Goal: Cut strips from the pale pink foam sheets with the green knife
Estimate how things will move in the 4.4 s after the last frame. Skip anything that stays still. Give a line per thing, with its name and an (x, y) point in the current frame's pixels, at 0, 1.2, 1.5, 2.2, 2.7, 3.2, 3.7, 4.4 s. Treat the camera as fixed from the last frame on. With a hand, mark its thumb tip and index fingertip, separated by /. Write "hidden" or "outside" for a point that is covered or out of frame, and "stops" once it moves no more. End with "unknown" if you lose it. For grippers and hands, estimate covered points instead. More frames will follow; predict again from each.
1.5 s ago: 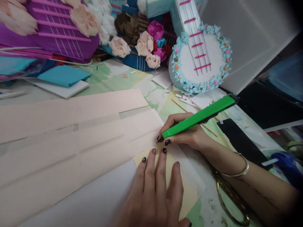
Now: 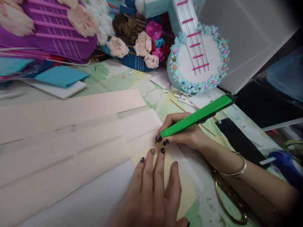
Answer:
right hand: (162, 143)/(162, 134) (162, 142)/(165, 133) (162, 142)/(163, 133) (162, 142)/(165, 134) (163, 142)/(166, 134) (164, 142)/(168, 134) stops

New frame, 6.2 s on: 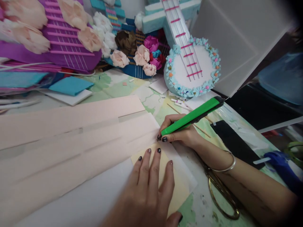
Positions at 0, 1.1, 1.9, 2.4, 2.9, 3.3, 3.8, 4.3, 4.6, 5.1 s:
green utility knife: (191, 117) (189, 121) (184, 128) stops
pale yellow sheet: (164, 175) (169, 178) (102, 226) outside stops
large pale pink foam sheet: (81, 153) (81, 153) (81, 153) (81, 153) (81, 153) (39, 180) (46, 181) (46, 181) (43, 182) (48, 170)
left hand: (180, 207)/(171, 164) (169, 210)/(164, 187) unknown
right hand: (162, 140)/(164, 133) (169, 116)/(157, 105) (168, 116)/(163, 110) (166, 116)/(161, 112) (165, 116)/(161, 111) (165, 115)/(160, 112) (165, 115)/(161, 112) (166, 115)/(161, 112) (166, 115)/(162, 112) (167, 114)/(163, 110)

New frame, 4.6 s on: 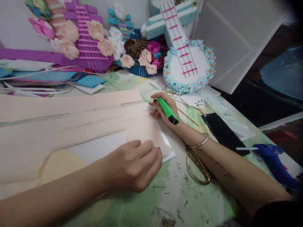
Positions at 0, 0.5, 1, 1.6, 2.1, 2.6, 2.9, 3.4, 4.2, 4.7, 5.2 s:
green utility knife: (167, 110) (168, 110) (168, 109) (166, 110) (160, 116) (153, 120) (154, 120) (152, 121) (153, 118) (144, 127) (189, 126)
large pale pink foam sheet: (73, 128) (75, 127) (74, 126) (74, 125) (70, 126) (57, 128) (58, 128) (58, 129) (61, 130) (59, 130) (57, 129)
left hand: (157, 160)/(160, 154) (152, 151)/(157, 146) (146, 136)/(152, 131) (143, 132)/(146, 130) (129, 160)/(136, 156) (135, 166)/(138, 161) (134, 168)/(139, 162) (134, 173)/(140, 165) (135, 166)/(139, 162) (133, 159)/(126, 167) (135, 151)/(138, 154)
right hand: (153, 99)/(152, 99) (154, 98)/(154, 98) (154, 97)/(155, 97) (154, 99)/(154, 97) (147, 107)/(147, 103) (139, 116)/(141, 105) (140, 115)/(141, 104) (139, 117)/(141, 106) (141, 117)/(143, 105) (137, 124)/(137, 114) (150, 104)/(164, 99)

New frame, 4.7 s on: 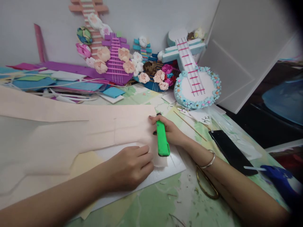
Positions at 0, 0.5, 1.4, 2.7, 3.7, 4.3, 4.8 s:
green utility knife: (162, 137) (210, 141) (189, 160) (192, 159) (191, 146) (183, 134) (183, 134)
large pale pink foam sheet: (95, 132) (96, 132) (98, 133) (103, 132) stops
left hand: (152, 165)/(144, 171) (154, 158)/(156, 160) (157, 151)/(157, 154) (165, 154)/(164, 157) (165, 169)/(164, 170) (159, 157)/(161, 159) (160, 157)/(164, 156)
right hand: (154, 133)/(154, 125) (176, 120)/(185, 117) (165, 150)/(171, 143) (168, 152)/(175, 142) (194, 137)/(182, 135) (174, 160)/(173, 154) (172, 155)/(170, 160)

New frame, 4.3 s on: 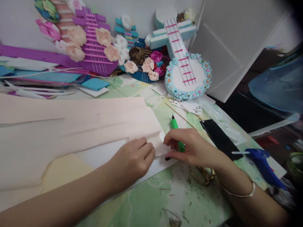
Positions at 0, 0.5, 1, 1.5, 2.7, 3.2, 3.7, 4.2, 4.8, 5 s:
large pale pink foam sheet: (77, 132) (79, 131) (80, 131) (80, 130) (81, 130) stops
left hand: (150, 153)/(153, 154) (151, 153)/(155, 150) (150, 152)/(154, 151) (148, 155)/(157, 147) (153, 149)/(158, 144) (153, 145)/(156, 144) (152, 146)/(156, 145) (153, 148)/(157, 145) (151, 145)/(155, 142) (151, 146)/(155, 143)
right hand: (166, 153)/(165, 147) (164, 148)/(162, 154) (165, 149)/(162, 154) (165, 152)/(164, 155) (164, 146)/(158, 145) (162, 144)/(161, 146) (162, 145)/(161, 149) (161, 143)/(161, 146) stops

